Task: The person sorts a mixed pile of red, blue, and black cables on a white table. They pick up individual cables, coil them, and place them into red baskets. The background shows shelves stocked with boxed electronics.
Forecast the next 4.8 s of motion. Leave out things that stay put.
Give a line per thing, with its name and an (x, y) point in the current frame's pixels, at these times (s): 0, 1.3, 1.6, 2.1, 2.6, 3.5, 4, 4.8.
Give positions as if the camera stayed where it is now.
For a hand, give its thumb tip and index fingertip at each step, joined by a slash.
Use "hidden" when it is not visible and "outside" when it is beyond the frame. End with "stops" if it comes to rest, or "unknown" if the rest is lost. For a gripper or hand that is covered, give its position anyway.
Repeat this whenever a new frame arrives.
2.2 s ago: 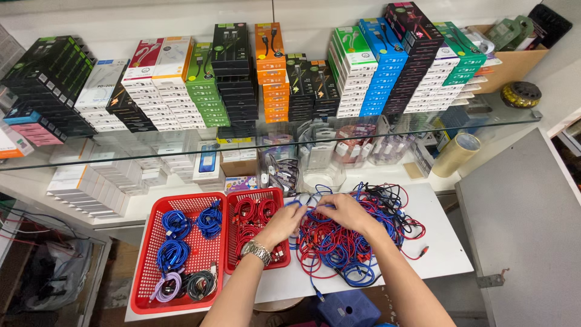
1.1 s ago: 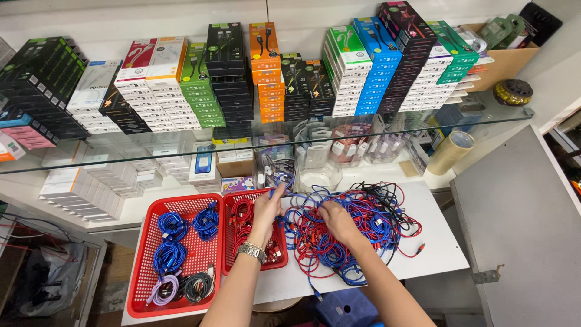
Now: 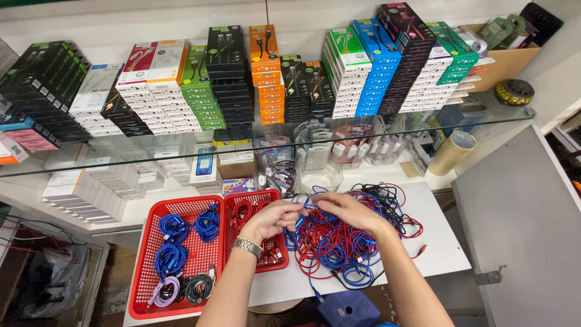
blue braided cable: (302, 213) (301, 207) (284, 178) (244, 177) (296, 228) (302, 223) (290, 203) (303, 201)
left hand: (299, 203)/(303, 215) (294, 198)/(299, 212) (266, 163)/(274, 162) (220, 168)/(229, 162) (312, 228)/(306, 241) (307, 210)/(306, 230) (283, 193)/(285, 203) (296, 203)/(299, 202)
right hand: (326, 205)/(322, 203) (326, 191)/(325, 194) (305, 212)/(302, 224) (333, 209)/(325, 210) (359, 187)/(360, 187) (319, 214)/(316, 214) (304, 210)/(296, 207) (327, 208)/(326, 202)

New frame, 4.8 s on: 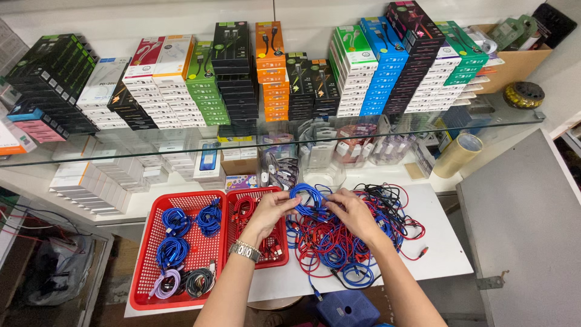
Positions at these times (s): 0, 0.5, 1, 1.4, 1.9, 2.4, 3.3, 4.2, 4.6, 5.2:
blue braided cable: (306, 199) (315, 205) (309, 198) (296, 194) (311, 194) (317, 197) (276, 207) (205, 242) stops
left hand: (299, 200)/(302, 199) (310, 207)/(313, 207) (305, 202)/(303, 201) (293, 195)/(290, 193) (304, 197)/(306, 195) (310, 201)/(308, 196) (264, 209)/(262, 205) (196, 250)/(201, 249) (194, 256)/(201, 257) (221, 219)/(222, 220)
right hand: (330, 206)/(329, 200) (337, 201)/(316, 207) (314, 215)/(312, 202) (321, 219)/(318, 207) (314, 213)/(316, 202) (323, 198)/(322, 193) (287, 207)/(286, 200) (209, 237)/(207, 230) (212, 247)/(208, 234) (226, 224)/(226, 217)

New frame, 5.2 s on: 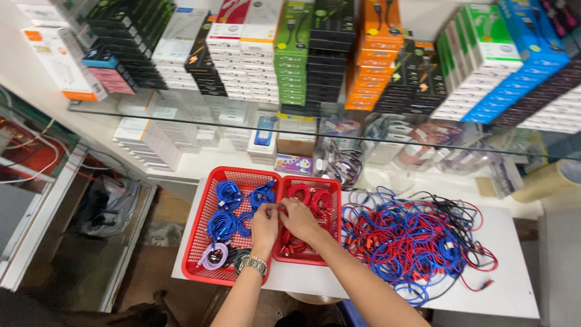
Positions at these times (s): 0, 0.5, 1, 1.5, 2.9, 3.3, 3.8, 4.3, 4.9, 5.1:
red braided cable: hidden hidden (407, 235) (431, 188) (422, 213) (393, 220) (341, 200) (330, 196) (351, 204) (358, 206)
left hand: (275, 206)/(275, 207) (366, 211)/(366, 211) (399, 228)/(397, 225) (393, 215)/(399, 209) (421, 225)/(428, 209) (415, 210)/(425, 221) (334, 182)/(346, 185) (331, 178)/(343, 179) (364, 180)/(376, 184) (368, 182)/(379, 188)
right hand: (281, 214)/(280, 206) (378, 222)/(378, 214) (410, 244)/(415, 238) (485, 188)/(484, 190) (447, 222)/(437, 214) (439, 249)/(475, 230) (492, 238)/(502, 234) (442, 241)/(467, 218) (429, 219)/(442, 219) (454, 201)/(460, 203)

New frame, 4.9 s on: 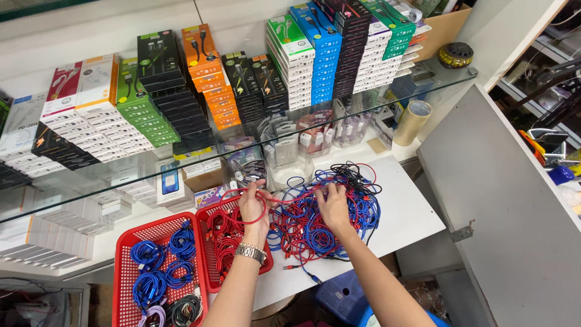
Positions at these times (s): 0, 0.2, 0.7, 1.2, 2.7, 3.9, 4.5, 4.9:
red braided cable: (250, 207) (254, 207) (271, 186) (300, 198) (295, 204) (293, 185) (269, 194) (290, 199)
left hand: (251, 183)/(264, 182) (255, 183)/(267, 184) (255, 179)/(265, 176) (272, 188)/(281, 190) (297, 201)/(303, 209) (292, 198)/(298, 210) (265, 176)/(274, 180) (284, 201)/(290, 218)
right hand: (316, 191)/(326, 187) (321, 169)/(329, 169) (364, 149)/(356, 163) (435, 211)/(437, 206) (314, 198)/(312, 191) (328, 157)/(324, 160) (281, 234)/(284, 245) (321, 167)/(315, 173)

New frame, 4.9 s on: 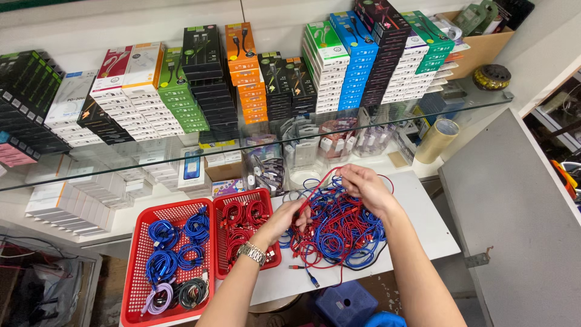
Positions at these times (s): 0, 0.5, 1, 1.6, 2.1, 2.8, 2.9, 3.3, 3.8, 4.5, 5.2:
red braided cable: (309, 198) (301, 197) (311, 208) (305, 207) (305, 190) (310, 189) (306, 186) (304, 209) (298, 187) (314, 196) (316, 200)
left hand: (303, 200)/(306, 217) (302, 186)/(312, 189) (309, 201)/(316, 216) (304, 196)/(307, 206) (299, 179)/(311, 181) (301, 179)/(310, 183) (301, 177)/(311, 177) (309, 197)/(305, 216) (305, 175)/(307, 181) (310, 193)/(313, 191) (310, 197)/(315, 198)
right hand: (343, 170)/(337, 176) (305, 234)/(302, 244) (343, 180)/(338, 185) (327, 203)/(323, 213) (317, 215)/(311, 221) (328, 204)/(322, 209) (315, 211)/(308, 218) (334, 194)/(330, 202) (300, 215)/(296, 222) (320, 185)/(317, 180) (329, 194)/(325, 191)

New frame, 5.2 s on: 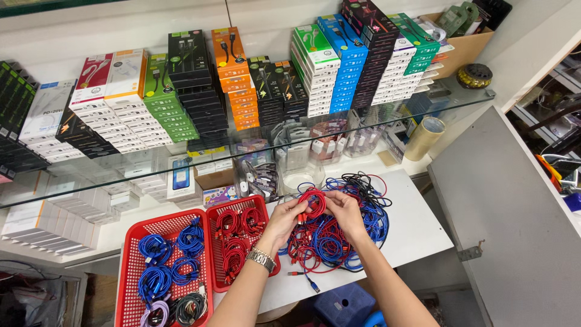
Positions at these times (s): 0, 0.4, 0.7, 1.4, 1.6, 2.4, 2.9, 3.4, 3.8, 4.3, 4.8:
red braided cable: (312, 204) (311, 204) (310, 207) (272, 225) (255, 236) (252, 254) (258, 251) (258, 251) (258, 251) (258, 251) hidden
red braided cable: hidden hidden hidden hidden hidden hidden (307, 213) (320, 199) (335, 183) (325, 188) (310, 189)
left hand: (306, 202)/(312, 203) (307, 202)/(311, 200) (306, 203)/(305, 199) (264, 228)/(259, 223) (247, 242)/(242, 238) (243, 254)/(241, 251) (292, 217)/(290, 216) (315, 193)/(321, 199) (329, 196)/(340, 201) (312, 188)/(318, 195) (284, 188)/(282, 185)
right hand: (325, 199)/(321, 195) (326, 200)/(315, 200) (307, 214)/(310, 207) (281, 222)/(279, 215) (262, 232)/(260, 228) (259, 240)/(257, 238) (317, 217)/(320, 207) (318, 210)/(317, 204) (337, 194)/(336, 191) (335, 190)/(331, 192) (330, 190)/(329, 195)

